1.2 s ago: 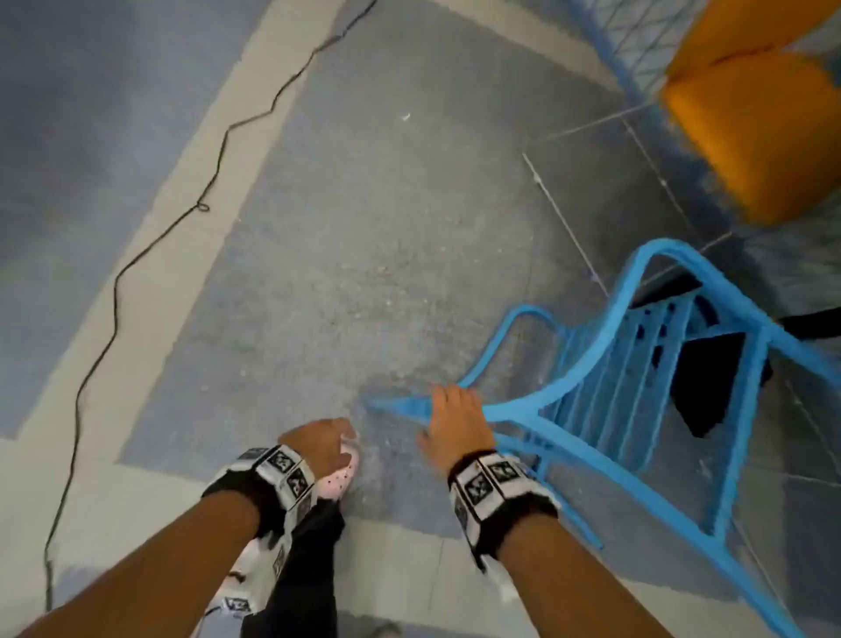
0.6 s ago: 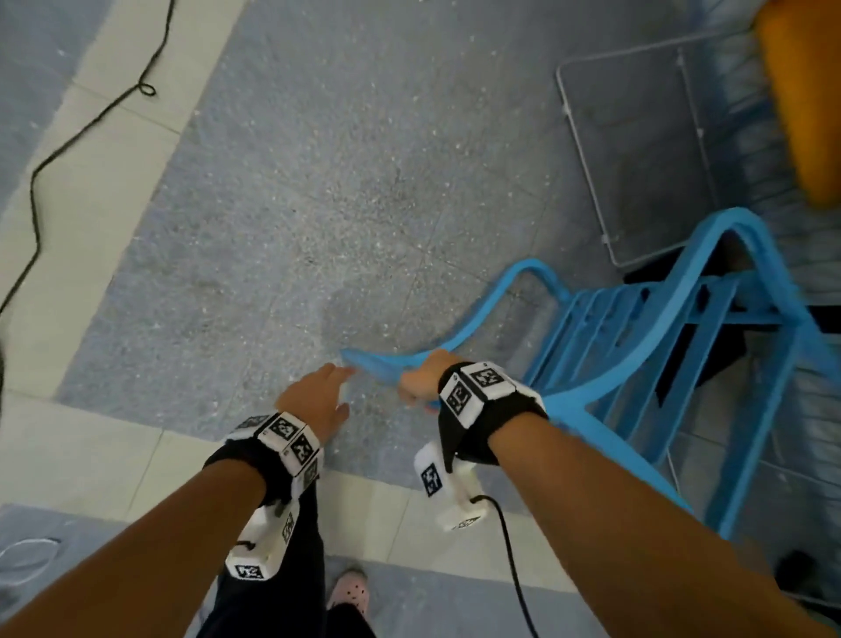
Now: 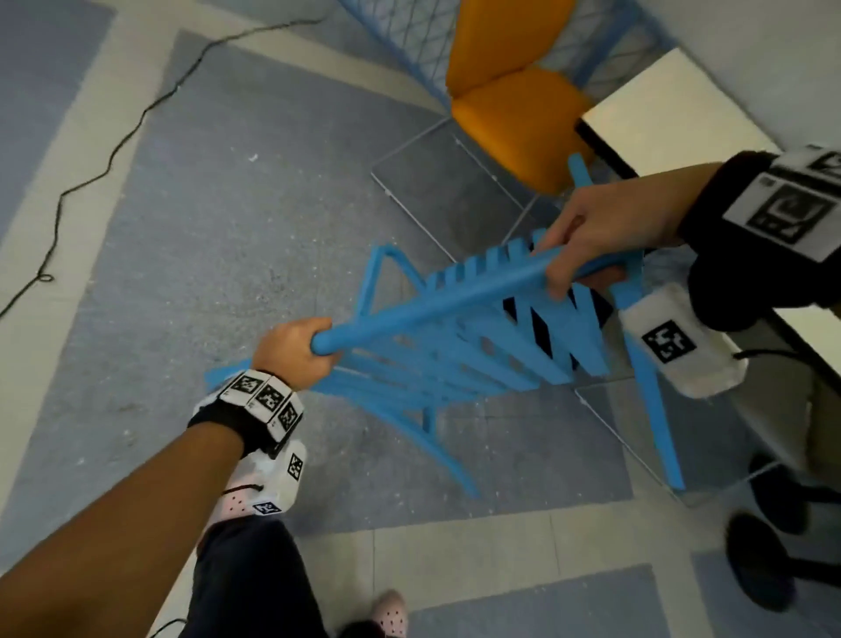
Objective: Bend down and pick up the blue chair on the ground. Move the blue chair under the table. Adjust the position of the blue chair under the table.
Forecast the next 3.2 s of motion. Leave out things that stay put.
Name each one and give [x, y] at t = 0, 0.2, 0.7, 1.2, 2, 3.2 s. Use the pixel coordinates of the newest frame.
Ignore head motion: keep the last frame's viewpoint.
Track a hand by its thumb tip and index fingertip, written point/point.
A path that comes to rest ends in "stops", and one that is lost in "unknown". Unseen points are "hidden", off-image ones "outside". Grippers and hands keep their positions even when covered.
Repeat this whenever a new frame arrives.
blue slatted chair: [480, 335] [586, 423] [703, 531] [686, 534] [655, 424] [666, 375]
left hand: [350, 347]/[332, 356] [424, 396]/[408, 382] [610, 552]/[621, 530] [591, 527]/[591, 482] [571, 449]/[530, 422] [549, 345]/[557, 334]
right hand: [541, 295]/[546, 301] [710, 459]/[679, 450] outside outside [693, 595]/[705, 606] [718, 496]/[741, 514]

